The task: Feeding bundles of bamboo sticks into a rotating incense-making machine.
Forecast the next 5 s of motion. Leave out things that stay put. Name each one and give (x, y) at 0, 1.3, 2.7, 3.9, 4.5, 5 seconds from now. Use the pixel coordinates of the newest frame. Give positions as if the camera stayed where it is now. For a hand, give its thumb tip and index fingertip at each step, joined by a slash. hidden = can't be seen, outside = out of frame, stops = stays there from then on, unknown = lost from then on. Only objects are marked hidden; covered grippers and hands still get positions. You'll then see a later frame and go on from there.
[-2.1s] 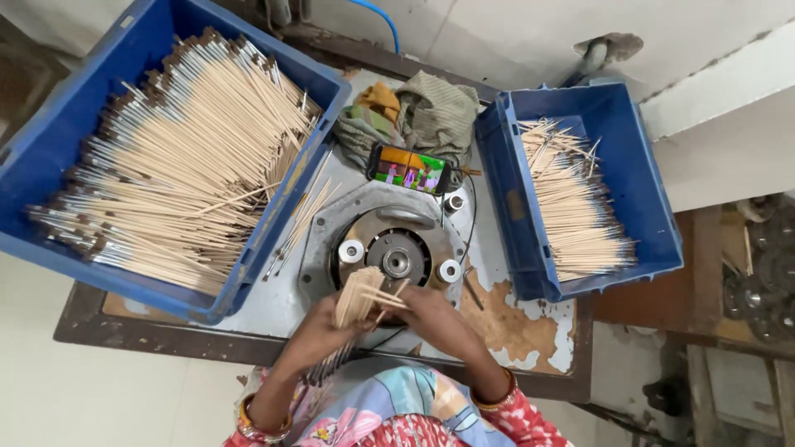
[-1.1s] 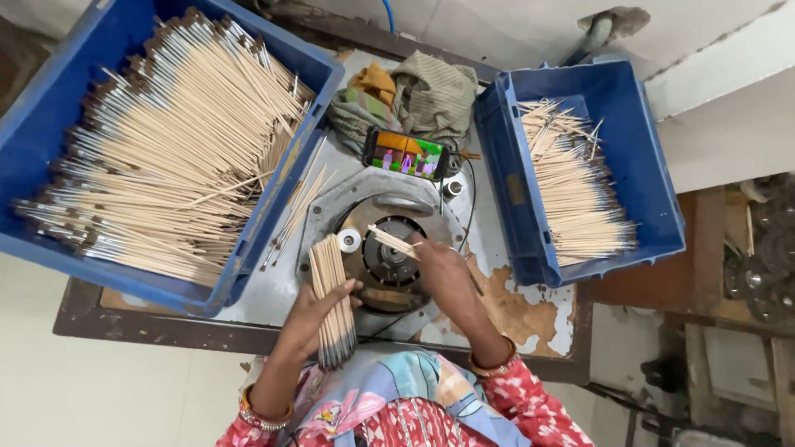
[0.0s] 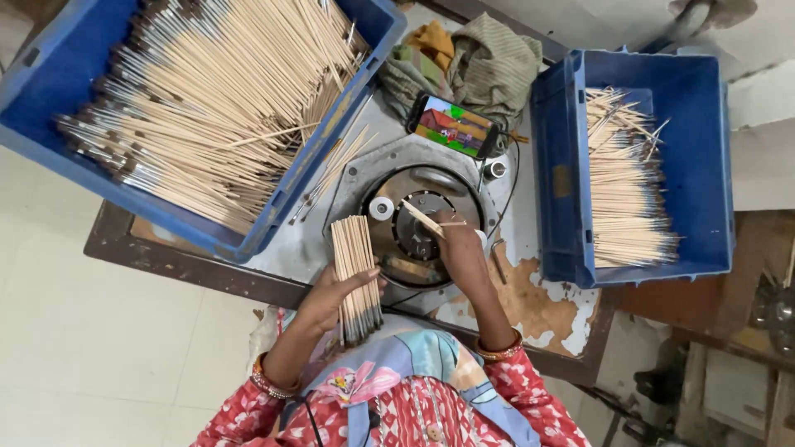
large bundle of wooden-handled brushes: (356, 279) (365, 265) (376, 281) (356, 285) (360, 269) (368, 281)
small bunch of wooden-handled brushes: (426, 221) (436, 214) (404, 271) (423, 225) (439, 223) (415, 257)
left hand: (371, 274)/(372, 263) (385, 262)/(380, 249) (401, 296)/(402, 279) (370, 279)/(370, 268) (381, 266)/(375, 253) (391, 290)/(385, 272)
right hand: (437, 227)/(439, 218) (461, 239)/(460, 224) (423, 286)/(428, 272) (443, 245)/(446, 225) (467, 245)/(464, 228) (427, 272)/(427, 250)

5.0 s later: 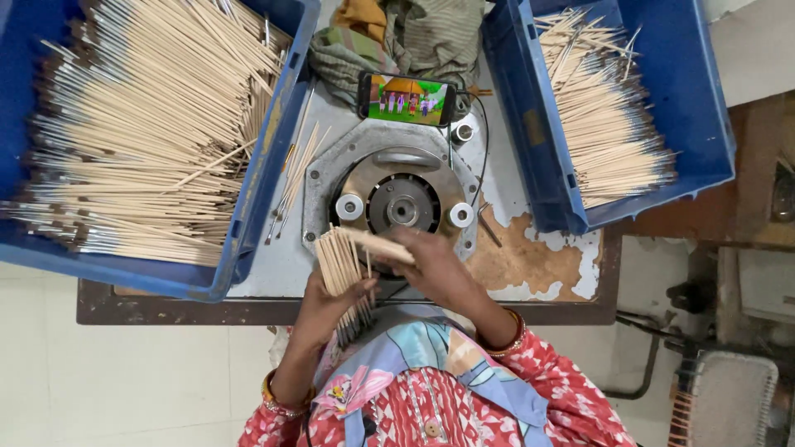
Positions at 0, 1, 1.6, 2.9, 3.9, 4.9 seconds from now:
large bundle of wooden-handled brushes: (343, 278) (340, 271) (341, 277) (348, 286) (337, 284) (349, 258)
small bunch of wooden-handled brushes: (379, 246) (420, 235) (394, 239) (392, 214) (391, 215) (413, 195)
left hand: (367, 282)/(359, 264) (363, 272)/(361, 265) (365, 276)/(354, 248) (358, 275)/(353, 256) (358, 281)/(357, 270) (373, 274)/(365, 243)
right hand: (395, 259)/(389, 237) (416, 249)/(413, 229) (399, 254)/(394, 226) (422, 221)/(417, 204) (413, 226)/(410, 212) (391, 220)/(396, 212)

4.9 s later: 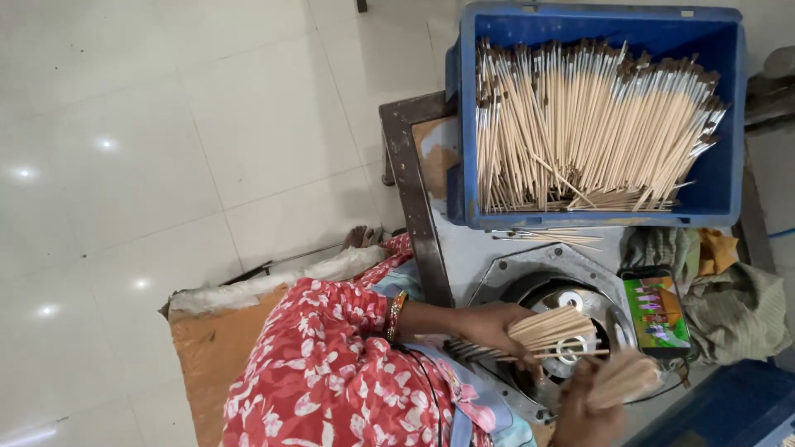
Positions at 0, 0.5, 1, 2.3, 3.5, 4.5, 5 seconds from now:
large bundle of wooden-handled brushes: (528, 335) (524, 332) (523, 351) (502, 339) (537, 345) (567, 261) (549, 154)
small bunch of wooden-handled brushes: (619, 380) (599, 360) (596, 409) (581, 354) (578, 391) hidden hidden
left hand: (529, 366)/(546, 345) (529, 359)/(534, 344) (523, 374)/(546, 350) (513, 356)/(516, 347) (541, 371)/(549, 357) (586, 295)/(593, 273) (552, 169)/(565, 158)
right hand: (582, 364)/(583, 362) (581, 365)/(595, 374) (550, 400)/(559, 418) (587, 385)/(601, 376) (556, 385)/(548, 373) outside outside

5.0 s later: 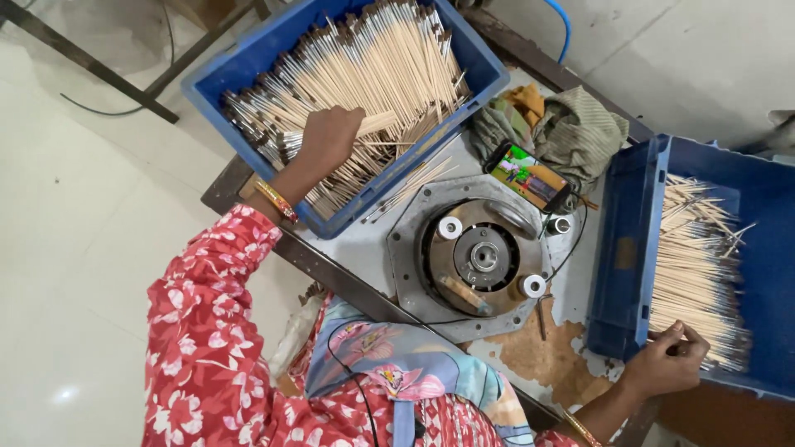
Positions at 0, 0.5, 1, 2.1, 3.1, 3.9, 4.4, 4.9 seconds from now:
large bundle of wooden-handled brushes: (342, 130) (335, 109) (318, 113) (325, 106) (359, 78) (271, 73) (342, 87) (442, 270)
left hand: (355, 139)/(356, 124) (345, 121)/(345, 100) (326, 128)/(331, 107) (327, 116)/(353, 100) (375, 101)/(371, 67) (266, 44)/(263, 42) (330, 53)/(335, 55) (460, 261)/(460, 244)
right hand: (679, 327)/(678, 331) (686, 325)/(683, 330) (677, 327)/(677, 331) (685, 334)/(682, 336) (682, 330)/(680, 332) (677, 320)/(673, 326) (413, 256)/(422, 234) (619, 258)/(585, 237)

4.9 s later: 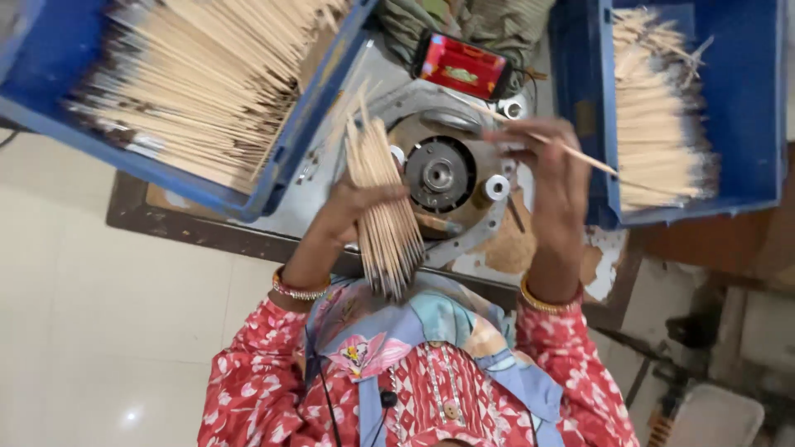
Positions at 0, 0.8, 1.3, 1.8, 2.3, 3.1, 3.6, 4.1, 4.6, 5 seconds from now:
large bundle of wooden-handled brushes: (383, 209) (359, 247) (347, 249) (387, 236) (354, 251) (360, 248) (370, 250) (362, 241) (363, 248) (371, 245)
small bunch of wooden-handled brushes: (547, 140) (520, 166) (461, 186) (413, 218) (432, 177) (443, 174) (481, 216) (450, 180) (441, 167) (423, 215)
left hand: (397, 193)/(395, 171) (372, 214)/(367, 199) (358, 219)/(356, 208) (410, 244)/(406, 210) (365, 233)/(362, 220) (365, 222)/(367, 212) (395, 233)/(388, 201) (381, 225)/(372, 203) (382, 230)/(376, 203) (397, 234)/(392, 204)
right hand: (558, 143)/(518, 126) (551, 159)/(529, 161) (449, 185)/(443, 179) (424, 233)/(432, 221) (447, 189)/(445, 180) (458, 192)/(459, 175) (465, 221)/(462, 206) (444, 194)/(444, 184) (461, 191)/(455, 171) (438, 217)/(431, 197)

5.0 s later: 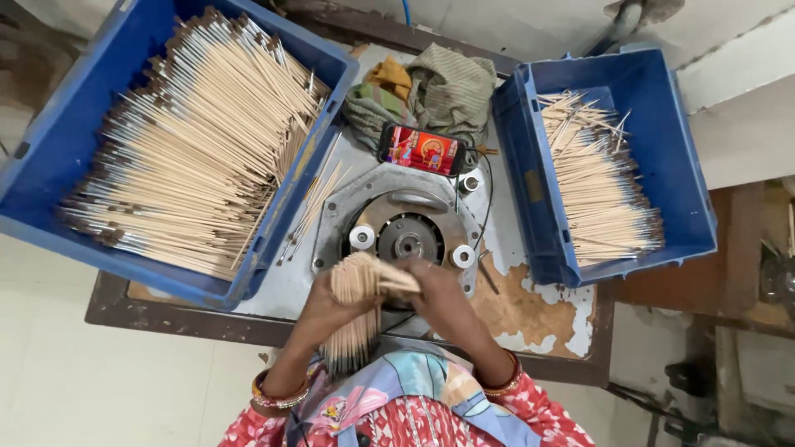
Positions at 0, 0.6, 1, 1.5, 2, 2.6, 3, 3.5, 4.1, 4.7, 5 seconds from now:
large bundle of wooden-handled brushes: (352, 310) (337, 318) (355, 302) (343, 317) (346, 309) (353, 303) (342, 313) (346, 306) (353, 310) (341, 313) (351, 305)
small bunch of wooden-handled brushes: (397, 279) (399, 244) (406, 274) (401, 244) (404, 236) (393, 278) (398, 242) (442, 248) (394, 277) (397, 243) (377, 291)
left hand: (375, 298)/(369, 271) (353, 302)/(348, 285) (382, 294)/(379, 269) (355, 294)/(348, 275) (355, 274)/(353, 265) (377, 303)/(373, 272) (351, 290)/(346, 277) (370, 295)/(365, 278) (373, 301)/(372, 280) (353, 292)/(347, 274) (383, 308)/(381, 280)
right hand: (411, 280)/(403, 263) (420, 259)/(416, 247) (418, 287)/(414, 271) (419, 257)/(414, 238) (437, 255)/(432, 246) (413, 292)/(411, 278) (422, 256)/(415, 240) (437, 270)/(432, 250) (402, 287)/(402, 271) (421, 254)/(416, 233) (399, 304)/(397, 285)

